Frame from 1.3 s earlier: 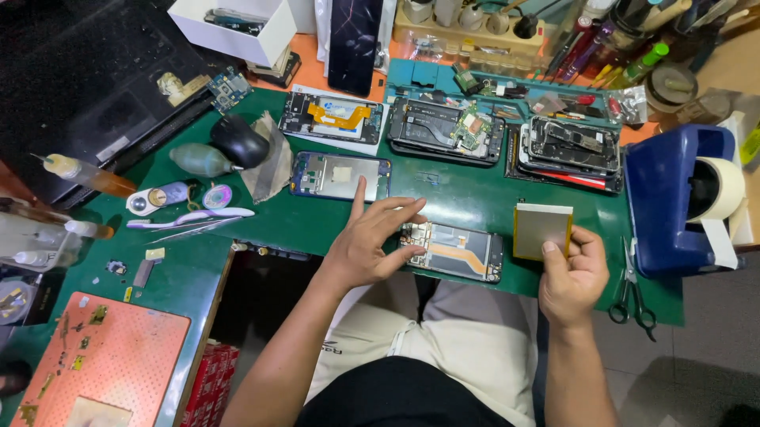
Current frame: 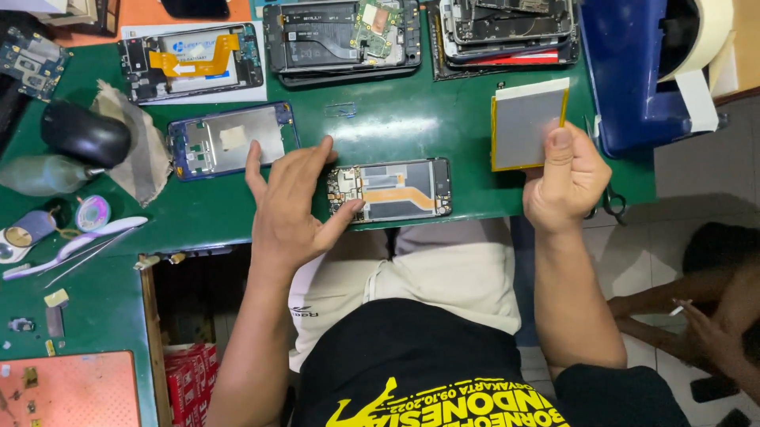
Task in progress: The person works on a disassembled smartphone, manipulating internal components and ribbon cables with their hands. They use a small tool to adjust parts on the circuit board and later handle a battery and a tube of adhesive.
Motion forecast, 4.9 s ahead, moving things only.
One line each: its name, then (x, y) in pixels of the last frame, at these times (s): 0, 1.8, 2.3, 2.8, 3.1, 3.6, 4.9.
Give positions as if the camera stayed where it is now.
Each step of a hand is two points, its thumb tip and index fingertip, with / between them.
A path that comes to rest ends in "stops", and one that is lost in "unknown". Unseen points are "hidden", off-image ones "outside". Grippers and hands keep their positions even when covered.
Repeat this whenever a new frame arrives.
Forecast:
yellow-edged phone battery: (528, 125) hidden hidden (495, 134) stops
yellow adhesive tube: hidden hidden hidden hidden (387, 323) (391, 300) (379, 297)

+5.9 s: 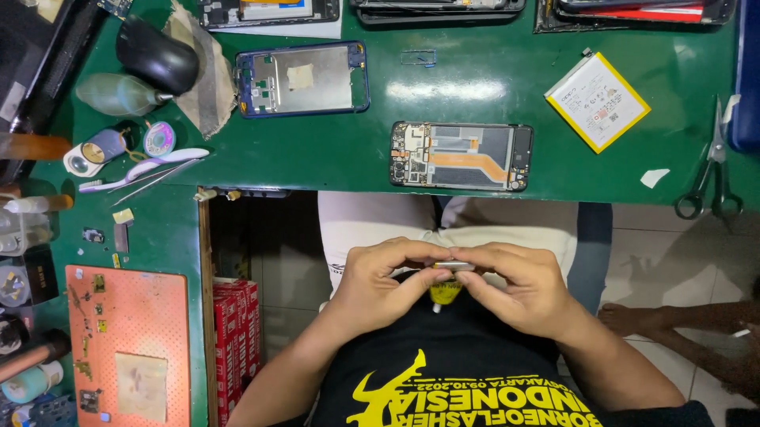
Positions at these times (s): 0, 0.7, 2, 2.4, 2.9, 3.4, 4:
yellow adhesive tube: (446, 282) (487, 280) (490, 256) (529, 238) (550, 231) (550, 233) (556, 231)
small white tube cap: (437, 307) hidden (439, 254) (402, 225) (333, 166) hidden hidden
left hand: (449, 271)/(449, 248) (460, 277)/(480, 277) (429, 220)/(410, 275) (396, 223)/(407, 231) (323, 175)/(322, 158) (293, 125)/(288, 110) (290, 136)/(288, 123)
right hand: (461, 273)/(456, 256) (469, 282)/(452, 249) (490, 264)/(491, 234) (526, 250)/(521, 222) (540, 247)/(539, 220) (545, 249)/(543, 226) (547, 246)/(549, 222)

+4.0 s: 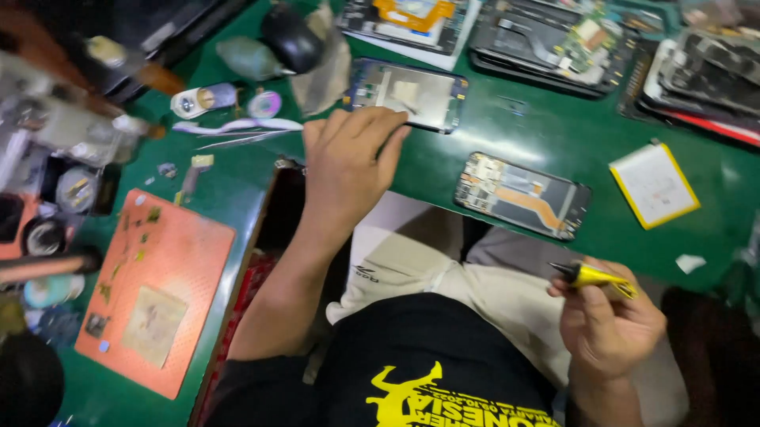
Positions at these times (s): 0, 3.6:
yellow adhesive tube: (597, 278) (641, 200)
right hand: (587, 288)/(590, 269) (637, 210)/(629, 182)

